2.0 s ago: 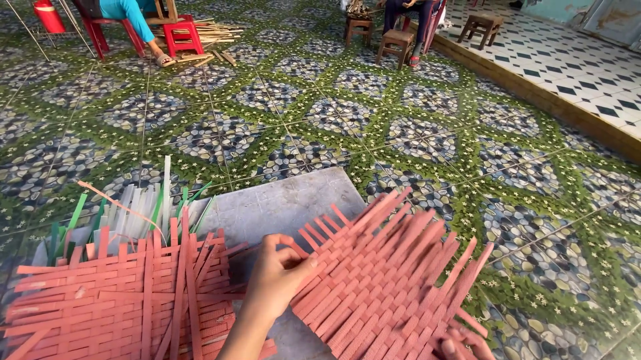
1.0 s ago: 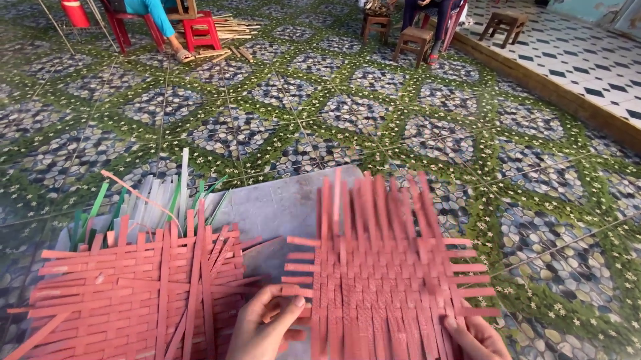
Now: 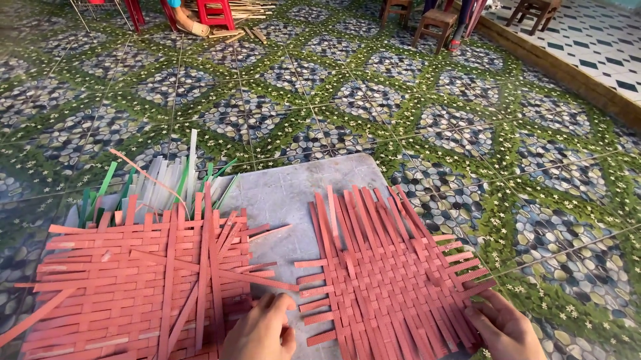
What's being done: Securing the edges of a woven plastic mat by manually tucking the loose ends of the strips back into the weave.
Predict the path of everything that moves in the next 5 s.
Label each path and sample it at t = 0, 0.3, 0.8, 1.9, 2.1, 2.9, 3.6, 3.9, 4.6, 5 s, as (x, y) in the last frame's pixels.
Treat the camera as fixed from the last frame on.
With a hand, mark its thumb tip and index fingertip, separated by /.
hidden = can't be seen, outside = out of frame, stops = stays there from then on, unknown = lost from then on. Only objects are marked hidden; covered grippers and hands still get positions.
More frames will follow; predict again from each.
small pink woven mat: (389, 280) (381, 283) (371, 281) (375, 273) (377, 271) (377, 269) (381, 270) (382, 277) (350, 268) (349, 271)
left hand: (285, 333)/(293, 312) (290, 329)/(292, 307) (289, 335)/(291, 312) (308, 259)/(299, 259) (317, 255)/(308, 251) (305, 277)/(305, 266) (306, 270)/(315, 260) (319, 233)/(327, 231) (383, 302)/(387, 274) (380, 314)/(391, 275)
right hand: (469, 308)/(462, 286) (460, 313)/(459, 289) (456, 317)/(485, 295) (370, 321)/(387, 271) (370, 322)/(387, 271) (370, 323)/(388, 270) (472, 269)/(464, 273) (479, 309)/(478, 314) (457, 319)/(459, 313) (428, 318)/(433, 290)

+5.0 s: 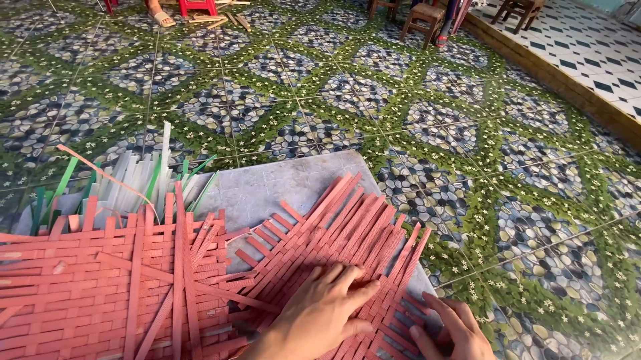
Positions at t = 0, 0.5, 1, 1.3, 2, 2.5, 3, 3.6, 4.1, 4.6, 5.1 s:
left hand: (367, 324)/(379, 282) (358, 357)/(374, 285) (362, 350)/(375, 292) (357, 325)/(374, 292) (371, 351)/(377, 286) (370, 351)/(373, 288) (374, 355)/(362, 283) (376, 356)/(360, 270) (372, 354)/(366, 283) (373, 353)/(367, 289) (376, 356)/(365, 273)
right hand: (416, 325)/(421, 295) (422, 324)/(421, 304) (420, 339)/(417, 324) (419, 339)/(420, 341) (418, 319)/(418, 317) (409, 302)/(394, 295) (383, 290)/(391, 310) (372, 284)/(392, 302) (381, 290)/(384, 300) (386, 303)/(377, 285) (384, 307)/(373, 291)

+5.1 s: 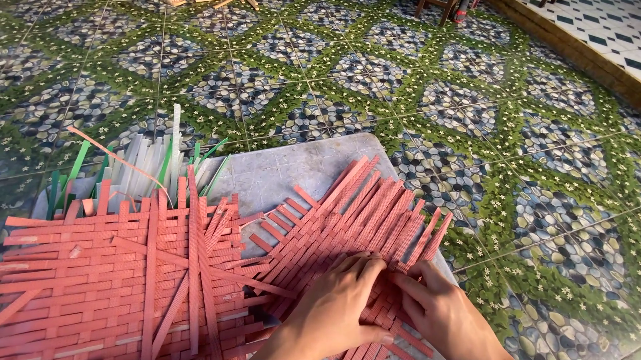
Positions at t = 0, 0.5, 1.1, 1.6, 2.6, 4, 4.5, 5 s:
left hand: (395, 344)/(384, 260) (393, 342)/(382, 264) (394, 344)/(382, 265) (391, 345)/(381, 262) (392, 339)/(385, 277) (395, 334)/(393, 275) (399, 337)/(387, 259) (395, 329)/(387, 252)
right hand: (402, 295)/(391, 278) (404, 291)/(390, 277) (403, 285)/(396, 272) (397, 287)/(388, 278) (416, 284)/(409, 278) (408, 282)/(419, 283) (406, 281)/(422, 287) (438, 267)/(441, 292)

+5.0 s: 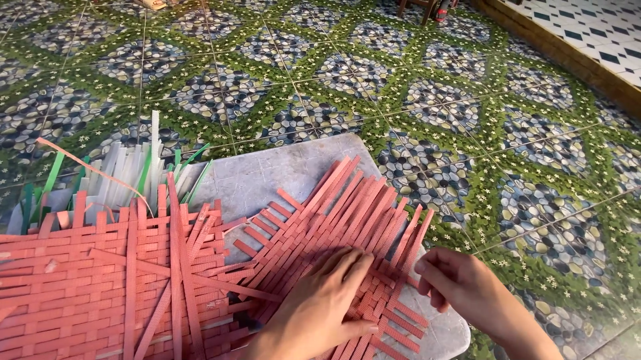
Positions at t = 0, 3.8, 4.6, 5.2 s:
left hand: (378, 329)/(368, 253) (352, 344)/(355, 274) (351, 343)/(358, 291) (351, 343)/(355, 291)
right hand: (418, 266)/(422, 290) (423, 352)/(415, 342) (387, 322)/(383, 314) (387, 312)/(384, 304)

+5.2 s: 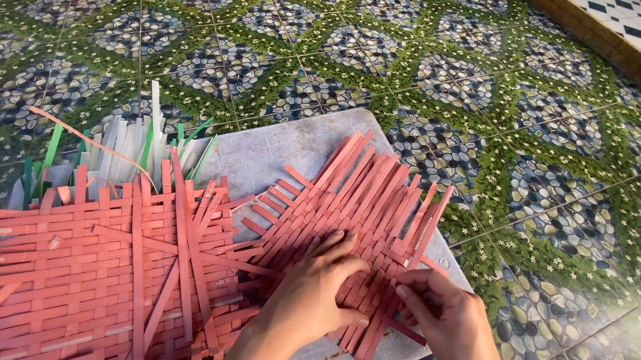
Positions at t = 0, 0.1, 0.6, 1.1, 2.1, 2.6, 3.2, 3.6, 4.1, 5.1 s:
left hand: (365, 324)/(369, 272) (365, 324)/(369, 270) (365, 326)/(367, 270) (365, 325)/(359, 263) stops
right hand: (402, 294)/(399, 286) (399, 298)/(393, 289) (398, 307)/(400, 303) (389, 311)/(376, 303) (383, 300)/(383, 293) (384, 300)/(387, 296) (394, 313)/(382, 295) (397, 314)/(381, 294) (397, 312)/(379, 296) (394, 309)/(378, 294)

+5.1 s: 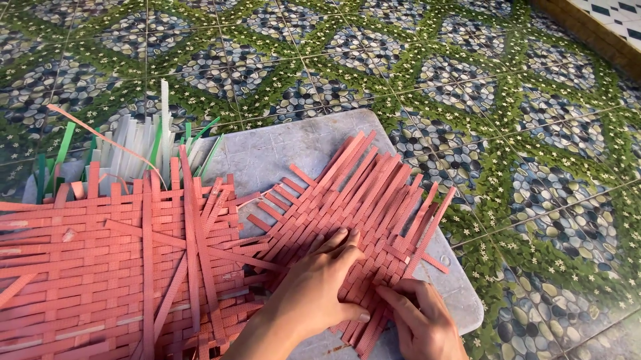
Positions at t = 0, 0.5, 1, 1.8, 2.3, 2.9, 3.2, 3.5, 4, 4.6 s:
left hand: (366, 321)/(360, 258) (365, 323)/(358, 257) (366, 321)/(360, 257) (367, 321)/(360, 259) (376, 295)/(361, 258) (382, 292)/(367, 251) (385, 292)/(367, 254) (383, 295)/(367, 247) (383, 292)/(365, 249) outside/(368, 279)
right hand: (395, 301)/(379, 287) (393, 299)/(378, 286) (389, 298)/(377, 285) (393, 301)/(391, 290) (391, 300)/(391, 290) (403, 300)/(396, 292) (396, 294)/(398, 294) (394, 295)/(399, 290) (392, 292)/(400, 278) (446, 235)/(448, 227)

